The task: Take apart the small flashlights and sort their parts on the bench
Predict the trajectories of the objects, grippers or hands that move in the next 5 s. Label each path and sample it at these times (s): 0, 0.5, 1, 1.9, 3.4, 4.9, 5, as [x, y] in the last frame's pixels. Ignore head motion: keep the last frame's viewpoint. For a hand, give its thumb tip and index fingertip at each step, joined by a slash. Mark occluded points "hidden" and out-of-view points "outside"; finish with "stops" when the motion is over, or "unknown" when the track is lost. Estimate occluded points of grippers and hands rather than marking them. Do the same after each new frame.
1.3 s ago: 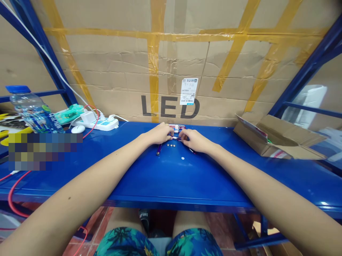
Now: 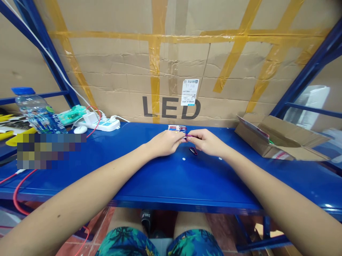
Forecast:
purple flashlight barrel: [178, 133] [175, 132] hidden hidden [152, 148] [156, 149] [155, 150]
left hand: [184, 140]/[183, 143] [180, 134]/[181, 135] [157, 135]/[158, 137] [172, 138]/[172, 144] [156, 144]/[156, 144] [158, 144]/[159, 142] [160, 145]/[159, 143]

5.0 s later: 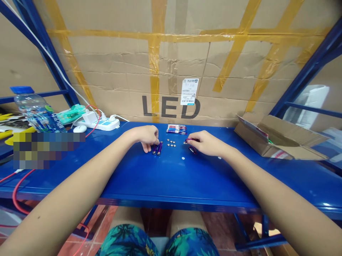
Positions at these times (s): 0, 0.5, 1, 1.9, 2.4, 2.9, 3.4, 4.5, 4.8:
left hand: [159, 144]/[158, 142] [154, 144]/[153, 141] [155, 146]/[156, 143] [158, 145]/[160, 141] [157, 145]/[159, 142] [159, 146]/[161, 143] [159, 145]/[161, 140] [182, 142]/[180, 137] [182, 139]/[182, 138]

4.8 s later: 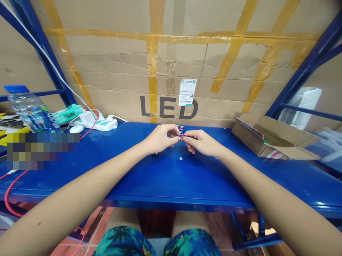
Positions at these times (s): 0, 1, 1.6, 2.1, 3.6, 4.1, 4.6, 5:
left hand: [180, 139]/[180, 138] [178, 134]/[178, 135] [180, 134]/[179, 136] [183, 135]/[181, 135] [154, 141]/[158, 143] stops
right hand: [182, 138]/[186, 145] [184, 138]/[178, 137] [184, 135]/[178, 138] [183, 136]/[179, 139] [189, 135]/[185, 139] stops

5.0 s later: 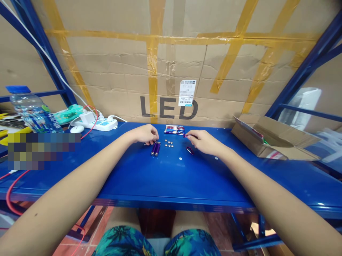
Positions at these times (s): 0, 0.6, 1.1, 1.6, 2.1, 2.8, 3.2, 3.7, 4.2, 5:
purple flashlight head: [188, 137] [187, 135] [195, 143] [194, 146] [193, 150] [193, 149] [193, 150] hidden hidden hidden
left hand: [156, 140]/[158, 141] [173, 136]/[178, 135] [159, 128]/[162, 130] [160, 129]/[162, 130] [160, 129]/[162, 130] [159, 128]/[162, 130] [163, 135]/[169, 138] [164, 139]/[169, 142] [166, 142]/[167, 145] [165, 140]/[167, 143]
right hand: [188, 136]/[185, 140] [188, 134]/[187, 139] [197, 142]/[199, 144] [198, 145]/[192, 145] [195, 146]/[195, 149] [196, 146]/[196, 149] [192, 140]/[185, 142] [179, 145]/[172, 147] stops

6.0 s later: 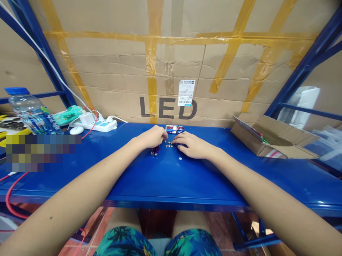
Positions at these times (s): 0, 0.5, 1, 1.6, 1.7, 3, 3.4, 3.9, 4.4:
purple flashlight barrel: [170, 132] [170, 132] [170, 132] [170, 132] [170, 132] [173, 134] [177, 131] stops
left hand: [161, 137]/[168, 140] [166, 139]/[170, 143] [166, 141]/[170, 145] [165, 141]/[171, 146] [165, 141]/[171, 146] [171, 135]/[170, 137] [179, 134]/[181, 134] [179, 137]/[179, 138] [181, 133]/[179, 139]
right hand: [179, 146]/[171, 145] [181, 145]/[170, 145] [182, 145]/[170, 146] [182, 145]/[170, 147] [182, 145]/[170, 148] [193, 134]/[186, 135] [182, 136]/[178, 133] [182, 135]/[186, 142] [184, 135]/[183, 140]

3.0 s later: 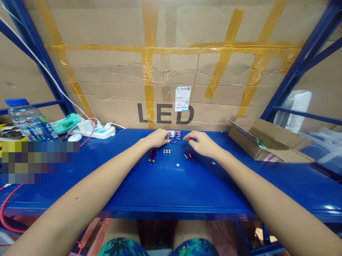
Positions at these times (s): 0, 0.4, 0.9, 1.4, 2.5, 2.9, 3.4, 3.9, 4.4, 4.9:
purple flashlight head: [175, 140] [178, 139] [180, 143] [181, 140] [184, 140] [184, 142] [183, 142] [183, 143] [175, 140] [174, 141]
left hand: [169, 141]/[168, 142] [175, 140]/[178, 141] [176, 143]/[176, 144] [178, 140]/[176, 146] [167, 143]/[167, 146] [164, 142]/[168, 147] [162, 142]/[166, 146] [160, 141]/[164, 143] [158, 141]/[166, 143] [157, 144]/[167, 147]
right hand: [190, 140]/[183, 141] [178, 143]/[174, 140] [178, 142]/[183, 148] [180, 142]/[179, 147] [182, 141]/[182, 147] [182, 142]/[182, 148] [181, 143]/[181, 148] [181, 143]/[182, 149] [175, 141]/[171, 144] [173, 143]/[172, 147]

